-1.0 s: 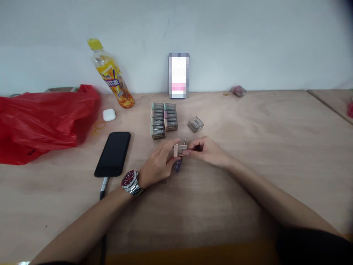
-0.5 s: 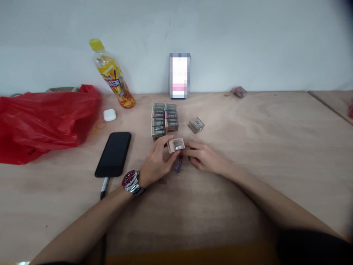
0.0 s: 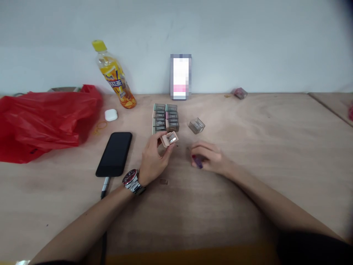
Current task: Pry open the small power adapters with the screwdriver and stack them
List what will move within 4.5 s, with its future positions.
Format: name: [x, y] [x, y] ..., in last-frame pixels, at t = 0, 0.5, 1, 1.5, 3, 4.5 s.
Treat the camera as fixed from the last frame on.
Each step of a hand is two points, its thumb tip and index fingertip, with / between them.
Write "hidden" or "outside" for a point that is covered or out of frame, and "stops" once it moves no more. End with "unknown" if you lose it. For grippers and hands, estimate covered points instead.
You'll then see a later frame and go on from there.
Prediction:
pink adapter body: [170, 139] [169, 139] [170, 139] [171, 140] [177, 147] [177, 147]
purple and red screwdriver: [195, 158] [196, 148] [196, 147] [201, 148] [204, 146] [204, 146]
left hand: [173, 146]/[167, 133] [172, 145]/[167, 133] [173, 146]/[167, 133] [173, 147]/[170, 135] [177, 152]/[179, 141] [177, 152]/[179, 141]
right hand: [192, 158]/[190, 158] [193, 151]/[193, 150] [193, 151]/[192, 150] [196, 151]/[197, 151] [196, 147]/[199, 146] [196, 145]/[199, 146]

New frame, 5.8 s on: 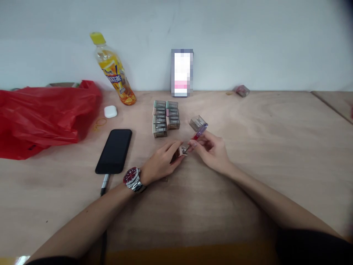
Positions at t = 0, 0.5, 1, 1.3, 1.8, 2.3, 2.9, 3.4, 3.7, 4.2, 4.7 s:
purple and red screwdriver: [195, 138] [199, 140] [199, 141] [201, 144] [201, 143] [202, 143] [203, 142] [201, 143] [203, 145] [201, 146] [199, 146]
right hand: [191, 143]/[192, 143] [203, 138]/[201, 126] [206, 138]/[201, 133] [208, 135]/[211, 146] [202, 137]/[207, 143] [208, 132]/[219, 147] [201, 139]/[207, 144] [204, 142]/[202, 140] [200, 145]/[208, 148] [200, 146]/[204, 146] [205, 145]/[200, 146]

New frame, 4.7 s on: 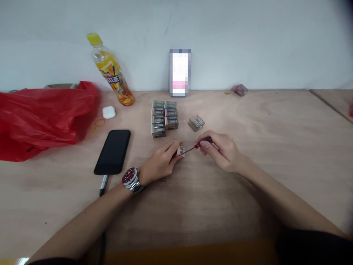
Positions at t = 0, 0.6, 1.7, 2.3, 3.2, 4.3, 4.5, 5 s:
pink adapter body: [181, 151] [181, 151] [181, 151] [181, 151] [180, 151] [173, 140] stops
purple and red screwdriver: [197, 146] [198, 147] [195, 146] [194, 145] [199, 145] [183, 146] [180, 151] [180, 151]
left hand: [181, 156]/[186, 144] [181, 156]/[185, 143] [181, 156]/[185, 144] [180, 156]/[186, 145] [180, 156]/[186, 146] [174, 147]/[172, 128] stops
right hand: [202, 145]/[198, 145] [198, 150]/[195, 145] [189, 151]/[189, 153] [184, 151]/[190, 155] [184, 153]/[182, 153] [185, 154]/[199, 160] [191, 144]/[199, 148] [191, 135]/[191, 124]

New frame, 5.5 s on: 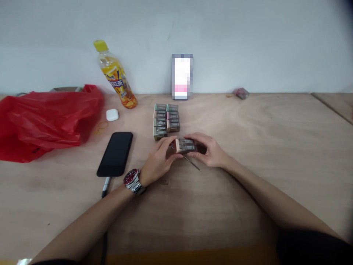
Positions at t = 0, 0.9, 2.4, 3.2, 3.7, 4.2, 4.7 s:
pink adapter body: [180, 146] [182, 136] [170, 136] [189, 127] stops
clear plastic adapter cover: [189, 145] [187, 135] [174, 136] [192, 126] stops
purple and red screwdriver: [183, 155] [183, 155] [183, 155] [183, 155] [183, 159] [208, 126] [205, 125]
cream adapter body: [156, 136] [156, 136] [158, 136] [176, 127] stops
clear plastic adapter cover: [161, 135] [161, 135] [162, 135] [180, 126] stops
bunch of small adapters: [167, 118] [167, 118] [167, 119] [186, 110] stops
left hand: [181, 155]/[178, 138] [176, 148]/[171, 132] [156, 103]/[168, 106] unknown
right hand: [188, 154]/[184, 138] [188, 141]/[185, 129] [173, 107]/[171, 106] [199, 100]/[195, 99] [191, 163]/[192, 162] [214, 133]/[213, 134] [211, 131]/[210, 133]

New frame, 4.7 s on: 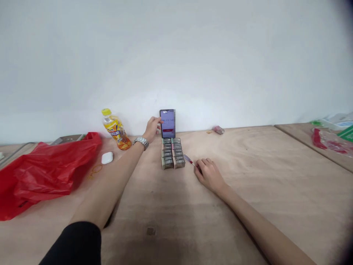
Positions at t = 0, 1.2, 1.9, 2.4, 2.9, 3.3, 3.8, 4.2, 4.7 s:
cream adapter body: [165, 165] [168, 189] [169, 190] [169, 191] [170, 191] [170, 191] [167, 191] [166, 194] [165, 194]
clear plastic adapter cover: [169, 163] [173, 188] [174, 189] [174, 190] [175, 190] [175, 190] [177, 186] [177, 179] [174, 178]
left hand: [162, 118]/[161, 123] [167, 198]/[169, 181] [168, 200]/[169, 184] [167, 201]/[169, 185] [168, 201]/[169, 186] [167, 201]/[169, 186] [160, 193]/[164, 189] [158, 191]/[165, 188] [164, 201]/[167, 184]
right hand: [197, 167]/[197, 169] [173, 195]/[168, 182] [179, 194]/[170, 183] [182, 194]/[170, 184] [181, 194]/[171, 184] [182, 194]/[172, 184] [183, 191]/[175, 180] [180, 184]/[175, 171] [197, 169]/[195, 164]

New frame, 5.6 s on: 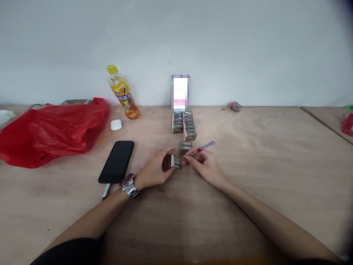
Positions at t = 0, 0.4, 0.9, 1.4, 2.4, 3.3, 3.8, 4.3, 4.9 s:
purple and red screwdriver: [199, 150] [194, 154] [189, 154] [189, 153] [188, 151] [190, 157] [193, 155] [197, 149] [204, 149]
left hand: [173, 168]/[176, 150] [174, 167]/[176, 149] [173, 167]/[176, 149] [174, 167]/[176, 149] [173, 167]/[176, 150] [174, 167]/[177, 149] [174, 167]/[177, 149] [174, 165]/[175, 148] [171, 160]/[170, 149]
right hand: [188, 156]/[189, 155] [184, 160]/[183, 162] [182, 161]/[180, 157] [182, 160]/[181, 152] [181, 162]/[180, 154] [180, 162]/[179, 155] [183, 161]/[181, 152] [187, 156]/[189, 155] [203, 151]/[212, 159]

